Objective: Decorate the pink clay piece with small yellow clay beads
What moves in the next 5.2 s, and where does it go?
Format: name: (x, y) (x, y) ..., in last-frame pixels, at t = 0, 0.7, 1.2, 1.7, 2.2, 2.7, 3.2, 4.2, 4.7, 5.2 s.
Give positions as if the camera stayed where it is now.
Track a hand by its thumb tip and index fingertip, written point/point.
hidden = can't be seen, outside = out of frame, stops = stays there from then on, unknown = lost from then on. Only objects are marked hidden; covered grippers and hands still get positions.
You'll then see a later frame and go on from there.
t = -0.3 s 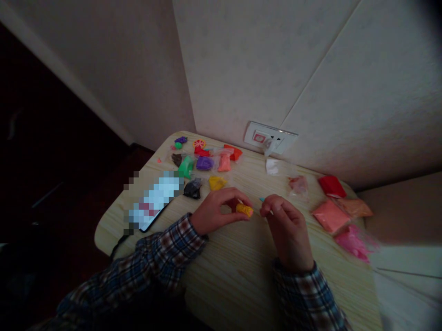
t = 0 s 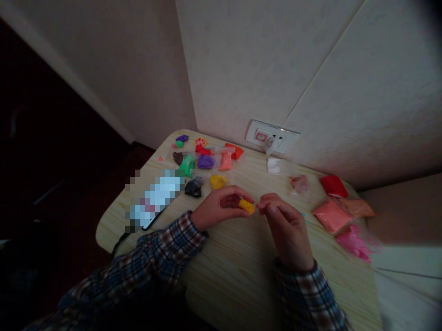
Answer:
yellow clay cylinder: (247, 207) (249, 211) (249, 210) (246, 205) (247, 205) (253, 213) (245, 214) stops
small bag of yellow clay: (218, 182) (218, 182) (218, 182) (218, 182) (218, 182) (218, 182) (218, 182) (238, 196) (239, 201) (229, 193)
left hand: (255, 218)/(253, 206) (255, 221)/(252, 206) (252, 218)/(252, 206) (250, 212)/(250, 202) (252, 217)/(245, 197) (254, 218)/(250, 205) (240, 206)/(245, 198) (238, 203)/(242, 192) (241, 206)/(246, 196) (228, 198)/(238, 187)
right hand: (265, 204)/(260, 212) (259, 210)/(253, 205) (263, 218)/(253, 201) (268, 221)/(259, 201) (255, 215)/(255, 203) (261, 209)/(253, 201) (272, 199)/(266, 193) (253, 204)/(247, 200) (252, 205)/(251, 210) (279, 195)/(277, 199)

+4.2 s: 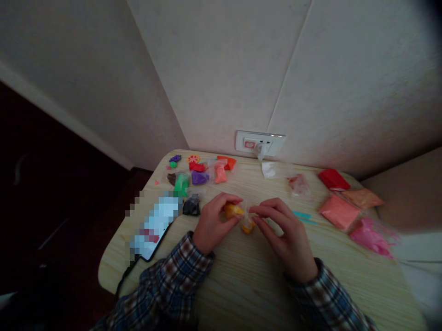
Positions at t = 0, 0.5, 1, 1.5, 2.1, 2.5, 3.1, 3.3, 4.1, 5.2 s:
yellow clay cylinder: (247, 228) (247, 228) (247, 228) (247, 228) (248, 225) (252, 222) (249, 221) (248, 221) (249, 221) (245, 218)
small bag of yellow clay: (235, 211) (237, 216) (228, 207) (222, 199) (218, 200) stops
left hand: (239, 216)/(241, 204) (243, 219)/(246, 207) (229, 211)/(237, 199) (232, 210)/(240, 195) (252, 234)/(250, 220) (253, 226)/(257, 216) (257, 229)/(251, 216) (256, 229)/(252, 218) (256, 230)/(248, 212) (253, 227)/(244, 212)
right hand: (254, 216)/(247, 213) (254, 217)/(253, 222) (279, 202)/(277, 206) (287, 199)/(278, 196) (283, 203)/(282, 206) (279, 203)/(277, 208) (261, 220)/(261, 221) (254, 223)/(254, 223) (259, 223)/(252, 220) (270, 226)/(252, 215)

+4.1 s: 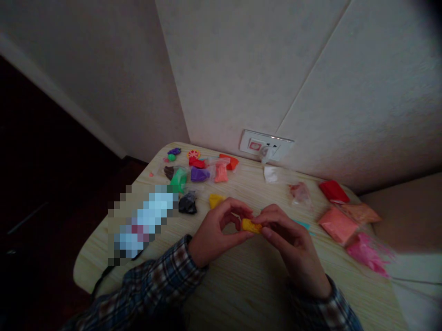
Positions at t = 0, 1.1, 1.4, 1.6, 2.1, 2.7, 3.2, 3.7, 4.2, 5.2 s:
yellow clay cylinder: (251, 226) (247, 223) (246, 221) (246, 220) (251, 221) (251, 212) (251, 218) (251, 218) (251, 218) (248, 222)
small bag of yellow clay: (217, 200) (217, 200) (217, 200) (217, 200) (217, 200) (216, 210) (217, 203) stops
left hand: (256, 236)/(249, 216) (254, 232)/(245, 215) (253, 231)/(244, 215) (252, 229)/(245, 214) (250, 224)/(247, 217) (221, 216)/(225, 205) (128, 229)/(115, 219) (146, 225)/(131, 218) (146, 225)/(135, 218) (242, 230)/(245, 213)
right hand: (261, 229)/(254, 225) (272, 233)/(255, 220) (271, 232)/(254, 218) (267, 230)/(255, 216) (257, 224)/(254, 218) (252, 213)/(252, 207) (260, 216)/(260, 204) (283, 226)/(278, 215) (278, 229)/(272, 227) (255, 229)/(250, 218)

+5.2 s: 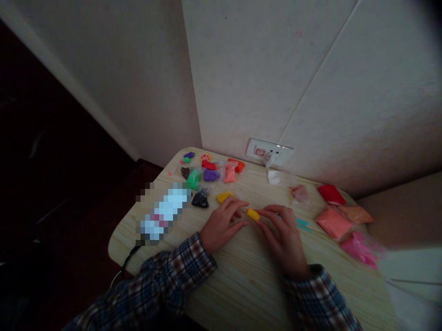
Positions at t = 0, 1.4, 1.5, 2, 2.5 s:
yellow clay cylinder: (253, 215) (254, 225) (254, 226) (258, 228) (255, 233)
left hand: (248, 222)/(250, 208) (258, 232)/(253, 222) (260, 235)/(252, 226) (258, 230)/(254, 235) (259, 233)/(259, 234)
right hand: (259, 221)/(254, 213) (255, 231)/(254, 218) (255, 233)/(255, 217) (261, 233)/(255, 222) (256, 238)/(257, 228)

